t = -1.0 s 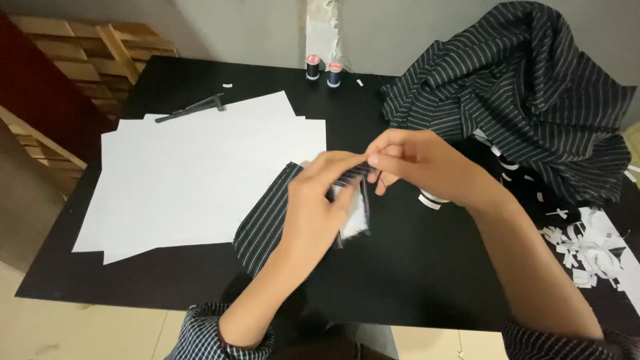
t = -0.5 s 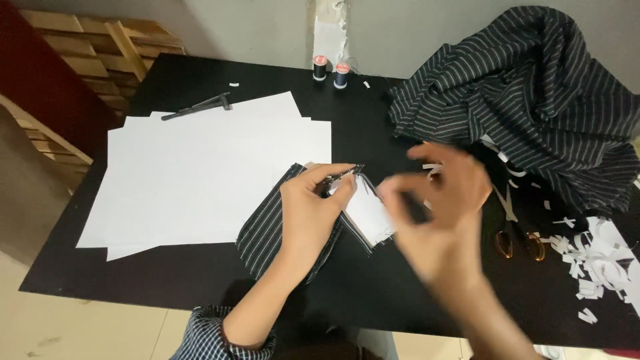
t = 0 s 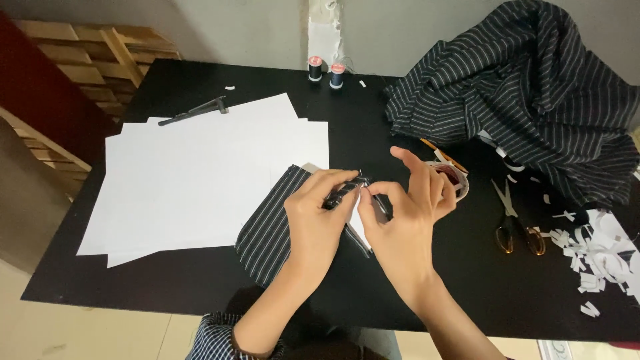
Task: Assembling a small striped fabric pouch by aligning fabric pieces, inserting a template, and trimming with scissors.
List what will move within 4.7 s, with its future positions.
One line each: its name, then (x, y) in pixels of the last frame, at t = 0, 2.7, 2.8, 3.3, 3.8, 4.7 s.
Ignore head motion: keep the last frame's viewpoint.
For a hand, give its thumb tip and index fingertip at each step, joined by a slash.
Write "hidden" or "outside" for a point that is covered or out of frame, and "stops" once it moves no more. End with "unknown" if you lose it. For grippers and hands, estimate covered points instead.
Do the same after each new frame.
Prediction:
small striped fabric piece with white backing: (358, 210) (299, 196) (319, 210) (337, 225) (341, 224) (365, 232)
left hand: (355, 188)/(357, 174) (264, 197)/(257, 191) (286, 215)/(279, 206) (317, 252)/(314, 225) (321, 248)/(318, 225) (353, 252)/(353, 229)
right hand: (367, 187)/(370, 198) (486, 275)/(471, 234) (431, 258)/(424, 239) (340, 232)/(341, 234) (346, 229)/(348, 233) (384, 228)/(371, 232)

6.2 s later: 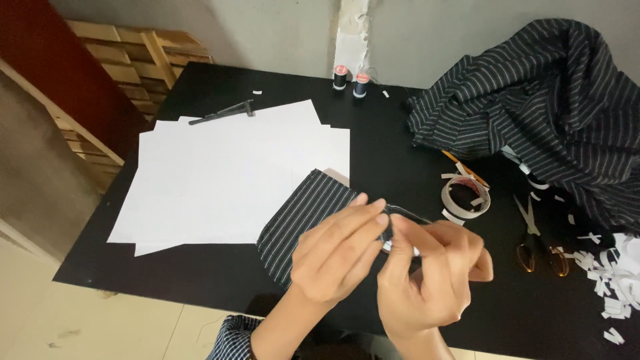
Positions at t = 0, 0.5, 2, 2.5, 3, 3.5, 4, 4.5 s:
small striped fabric piece with white backing: (396, 222) (389, 222) (310, 234) (240, 219) (284, 239) (338, 261) (355, 262) (379, 269)
left hand: (379, 238)/(384, 220) (368, 224)/(369, 211) (328, 203)/(332, 206) (269, 196)/(268, 198) (311, 209)/(312, 204) (370, 233)/(369, 236) (371, 218)/(372, 220) (384, 240)/(381, 243)
right hand: (407, 218)/(399, 222) (395, 217)/(389, 227) (609, 170)/(621, 177) unknown

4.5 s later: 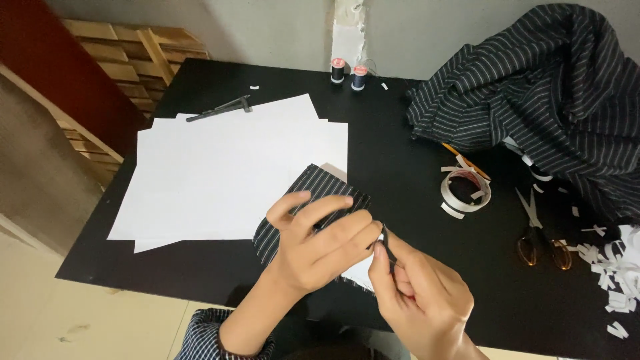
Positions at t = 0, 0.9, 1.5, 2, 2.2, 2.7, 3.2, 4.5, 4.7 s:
small striped fabric piece with white backing: (368, 262) (312, 192) (257, 145) (225, 171) (250, 147) (345, 158) (348, 166) (343, 161) (349, 165)
left hand: (371, 233)/(370, 236) (329, 203)/(329, 206) (251, 171)/(251, 167) (228, 187)/(231, 188) (254, 166)/(255, 163) (350, 186)/(345, 199) (363, 193)/(360, 204) (367, 200)/(364, 203) (372, 201)/(368, 207)
right hand: (380, 243)/(381, 232) (472, 217)/(455, 220) unknown

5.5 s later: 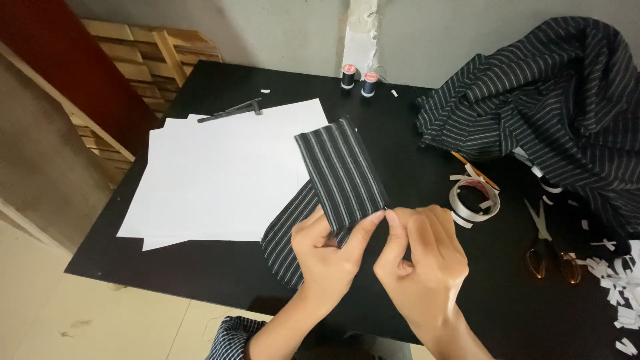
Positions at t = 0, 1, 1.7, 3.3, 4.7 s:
small striped fabric piece with white backing: (342, 177) (332, 165) (379, 185) (267, 160) (407, 209)
left hand: (377, 212)/(352, 248) (349, 199)/(347, 189) (374, 213)/(370, 231) (259, 158)/(265, 170) (393, 206)/(377, 239)
right hand: (395, 213)/(393, 227) (415, 215)/(411, 194) (391, 207)/(390, 216) unknown

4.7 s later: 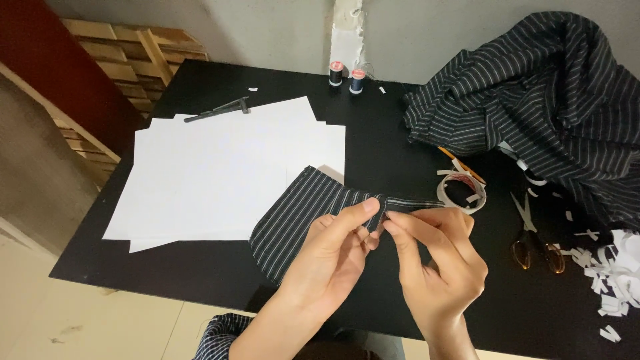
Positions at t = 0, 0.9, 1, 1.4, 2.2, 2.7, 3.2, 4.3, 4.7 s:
small striped fabric piece with white backing: (388, 207) (386, 213) (388, 211) (374, 204) (391, 211) (373, 206) (371, 209) (371, 207) (375, 212)
left hand: (375, 205)/(359, 238) (392, 216)/(352, 261) (397, 217)/(344, 260) (385, 205)/(350, 249) (403, 222)/(359, 255) (381, 207)/(362, 244) (377, 206)/(335, 241) (381, 209)/(343, 234) (392, 214)/(356, 247)
right hand: (391, 218)/(394, 219) (409, 223)/(405, 231) (413, 222)/(407, 229) (393, 225)/(393, 217) (417, 225)/(413, 227) (393, 220)/(392, 222) (393, 220)/(393, 223) (401, 218)/(398, 222) (412, 220)/(404, 224)

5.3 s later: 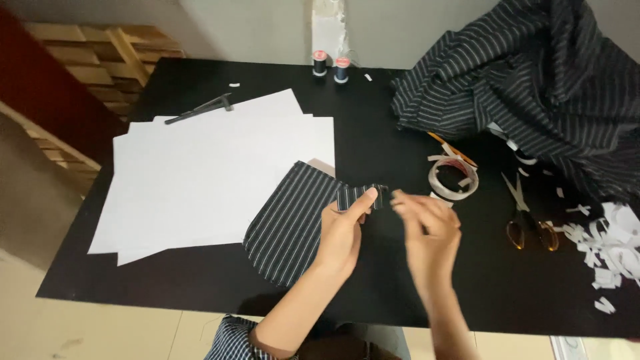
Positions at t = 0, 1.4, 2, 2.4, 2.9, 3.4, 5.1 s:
small striped fabric piece with white backing: (361, 197) (399, 204) (398, 200) (398, 200) (401, 201) (410, 208) (259, 166)
left hand: (383, 190)/(371, 208) (412, 222)/(401, 228) (407, 219)/(398, 223) (407, 222)/(399, 226) (407, 224)/(399, 232) (424, 233)/(411, 247) (280, 173)/(268, 196)
right hand: (400, 201)/(395, 201) (416, 226)/(415, 234) (414, 227)/(413, 233) (414, 226)/(414, 235) (415, 227)/(418, 236) (452, 234)/(453, 226) unknown

